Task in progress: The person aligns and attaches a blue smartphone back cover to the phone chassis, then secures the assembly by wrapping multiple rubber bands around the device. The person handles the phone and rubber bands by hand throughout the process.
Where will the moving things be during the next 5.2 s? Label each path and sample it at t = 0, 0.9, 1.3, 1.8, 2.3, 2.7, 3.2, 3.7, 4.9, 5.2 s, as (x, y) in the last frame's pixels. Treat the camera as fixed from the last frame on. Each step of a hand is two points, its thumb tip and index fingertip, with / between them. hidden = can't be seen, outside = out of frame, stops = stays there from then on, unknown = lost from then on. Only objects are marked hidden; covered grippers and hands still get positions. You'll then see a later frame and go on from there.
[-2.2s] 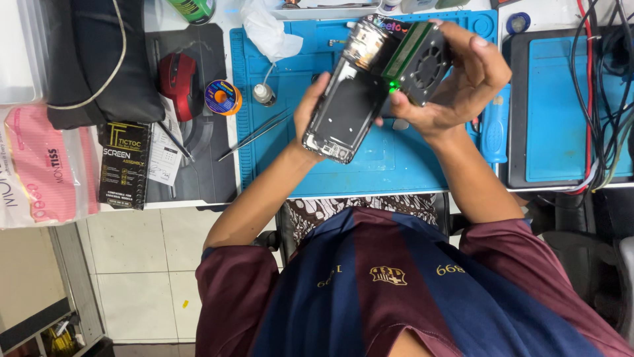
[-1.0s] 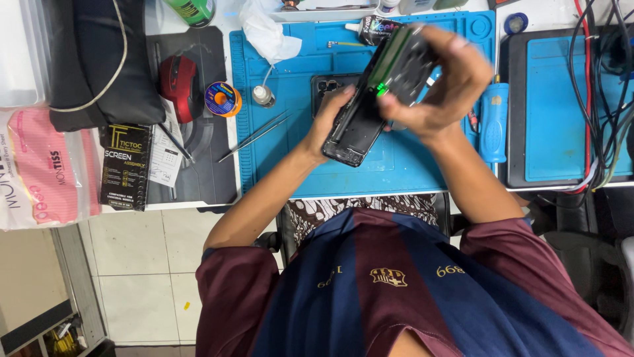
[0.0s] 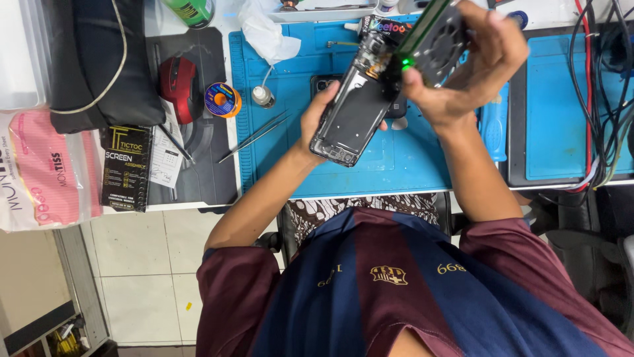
black smartphone chassis: (357, 102) (360, 103) (349, 87) (322, 81) (320, 83) (322, 81) (355, 93) (356, 100) (302, 99) (317, 96)
blue smartphone back cover: (329, 86) (329, 86) (329, 86) (329, 86) (329, 86) (329, 86) (329, 86) hidden (362, 96) (372, 98)
small square fan lamp with green light: (434, 44) (421, 58) (394, 120) (391, 105) (387, 104) (399, 102) (449, 39) (406, 76) (368, 155) (368, 155)
left hand: (333, 81)/(380, 88) (336, 89)/(377, 89) (314, 73)/(357, 74) (283, 62)/(342, 54) (281, 64)/(342, 57) (281, 63)/(343, 58) (324, 74)/(369, 83) (338, 82)/(369, 88) (270, 101)/(303, 68) (284, 103)/(330, 78)
right hand: (402, 68)/(495, 20) (395, 93)/(478, 39) (376, 146)/(415, 94) (381, 123)/(425, 31) (371, 121)/(396, 55) (386, 122)/(436, 46) (431, 76)/(517, 14) (379, 106)/(456, 41) (384, 111)/(386, 65) (388, 112)/(386, 63)

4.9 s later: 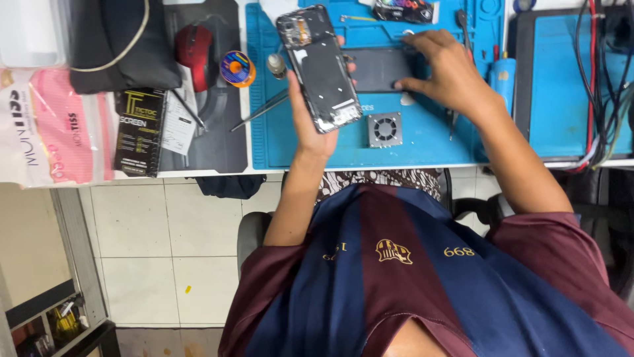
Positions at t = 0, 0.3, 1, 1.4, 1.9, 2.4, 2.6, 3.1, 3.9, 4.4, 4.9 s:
black smartphone chassis: (319, 68) (335, 65) (307, 64) (323, 61) (336, 92) (325, 93) (323, 97) (320, 102) (343, 66) (362, 58) (343, 65)
blue smartphone back cover: (378, 69) (388, 72) (384, 77) (417, 40) (429, 64) (432, 76) (429, 82) (421, 87) (436, 64) (418, 24) (380, 46)
left hand: (287, 70)/(321, 36) (302, 71)/(349, 47) (280, 69)/(309, 39) (285, 69)/(323, 33) (278, 105)/(363, 71) (266, 106)/(358, 69) (267, 110)/(354, 70) (262, 117)/(347, 70) (301, 79)/(367, 46) (337, 77)/(358, 38) (335, 83)/(353, 51)
right hand: (399, 87)/(404, 37) (402, 88)/(404, 36) (414, 77)/(413, 42) (451, 73)/(459, 40) (447, 120)/(455, 85) (445, 136)/(453, 99) (443, 140)/(450, 102) (440, 145)/(445, 107) (501, 63)/(437, 41) (409, 82)/(465, 18) (366, 92)/(403, 32)

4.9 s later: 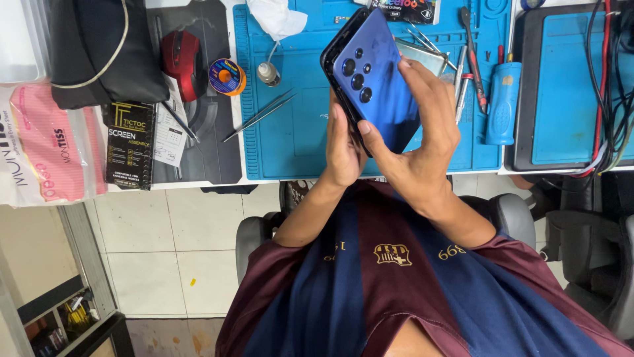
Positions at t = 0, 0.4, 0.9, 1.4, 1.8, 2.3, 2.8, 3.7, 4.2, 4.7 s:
black smartphone chassis: (340, 84) (343, 88) (346, 90) (376, 84) (377, 85) (375, 87) (374, 92) (397, 134) (403, 137) (403, 141)
blue smartphone back cover: (376, 82) (376, 81) (376, 83) (376, 84) (377, 85) (375, 87) (374, 92) (397, 134) (403, 139) (403, 144)
left hand: (332, 105)/(351, 67) (338, 105)/(360, 68) (343, 107)/(368, 55) (343, 110)/(372, 55) (345, 112)/(373, 56) (347, 114)/(378, 55) (360, 109)/(369, 56) (367, 143)/(390, 122) (373, 117)/(380, 92) (382, 118)/(385, 100)
right hand: (362, 122)/(403, 65) (361, 121)/(406, 63) (359, 122)/(402, 66) (360, 126)/(386, 74) (361, 126)/(386, 75) (357, 131)/(380, 78) (370, 129)/(386, 82) (414, 90)/(414, 74) (413, 105)/(418, 94) (408, 110)/(417, 100)

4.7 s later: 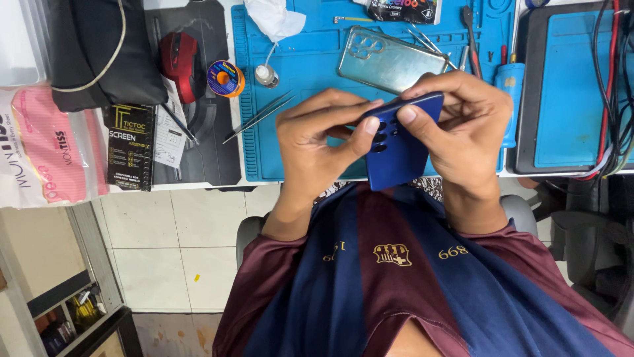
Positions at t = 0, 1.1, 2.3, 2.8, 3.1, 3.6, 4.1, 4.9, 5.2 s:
black smartphone chassis: (398, 139) (398, 144) (394, 96) (415, 95) (412, 101) (407, 108) (403, 112) (406, 113) (411, 113)
blue smartphone back cover: (398, 142) (398, 145) (394, 101) (415, 98) (412, 103) (407, 110) (403, 113) (406, 115) (410, 116)
left hand: (377, 116)/(379, 98) (367, 98)/(373, 86) (355, 92)/(349, 76) (358, 105)/(366, 89) (361, 113)/(366, 97) (357, 119)/(358, 106) (366, 119)/(356, 112) (385, 118)/(380, 104) (383, 114)/(383, 104)
right hand: (404, 108)/(413, 98) (413, 93)/(406, 79) (424, 95)/(433, 81) (377, 111)/(409, 79) (374, 119)/(408, 91) (386, 120)/(404, 100) (379, 126)/(399, 103) (418, 106)/(457, 74) (425, 104)/(472, 54)

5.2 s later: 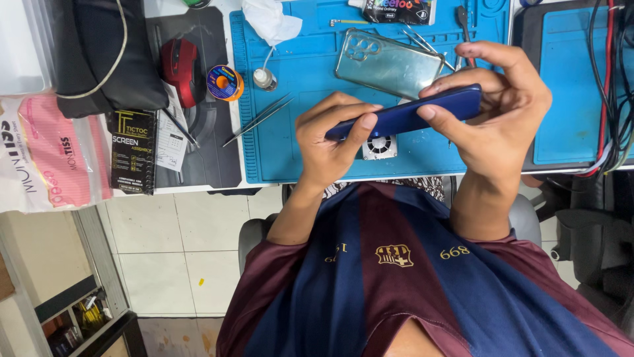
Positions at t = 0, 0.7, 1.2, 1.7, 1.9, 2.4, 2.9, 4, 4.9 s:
black smartphone chassis: (404, 112) (418, 116) (421, 128) (416, 130) (418, 128) (411, 114) (405, 120) (378, 138) (370, 116)
blue smartphone back cover: (404, 115) (418, 118) (421, 130) (416, 132) (418, 130) (411, 116) (405, 122) (378, 140) (370, 118)
left hand: (377, 114)/(377, 104) (396, 124)/(399, 106) (397, 129)/(396, 117) (396, 120)/(396, 113) (395, 123)/(392, 117) (385, 117)/(375, 107) (386, 113)/(383, 95) (368, 102)/(367, 101) (353, 87)/(351, 78)
right hand: (418, 102)/(463, 52) (421, 99)/(445, 83) (426, 91)/(428, 88) (409, 107)/(433, 70) (412, 98)/(433, 76) (414, 98)/(430, 88) (400, 109)/(419, 91) (406, 112)/(392, 89) (398, 120)/(398, 103)

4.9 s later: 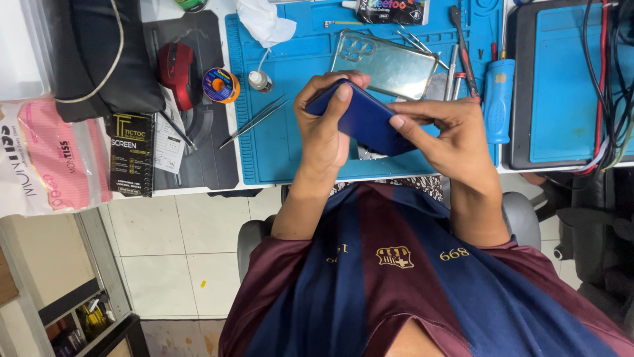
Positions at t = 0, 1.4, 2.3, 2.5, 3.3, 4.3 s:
black smartphone chassis: (365, 117) (397, 116) (406, 115) (409, 118) (414, 122) (347, 76)
blue smartphone back cover: (365, 119) (397, 118) (406, 117) (409, 120) (414, 124) (347, 76)
left hand: (348, 88)/(346, 80) (381, 119)/(376, 107) (391, 119)/(397, 101) (391, 122)/(396, 105) (384, 104)/(387, 99) (295, 61)/(306, 52)
right hand: (393, 120)/(392, 103) (407, 116)/(436, 68) (434, 94)/(445, 51) (438, 95)/(446, 49) (428, 73)/(462, 45) (398, 127)/(408, 67)

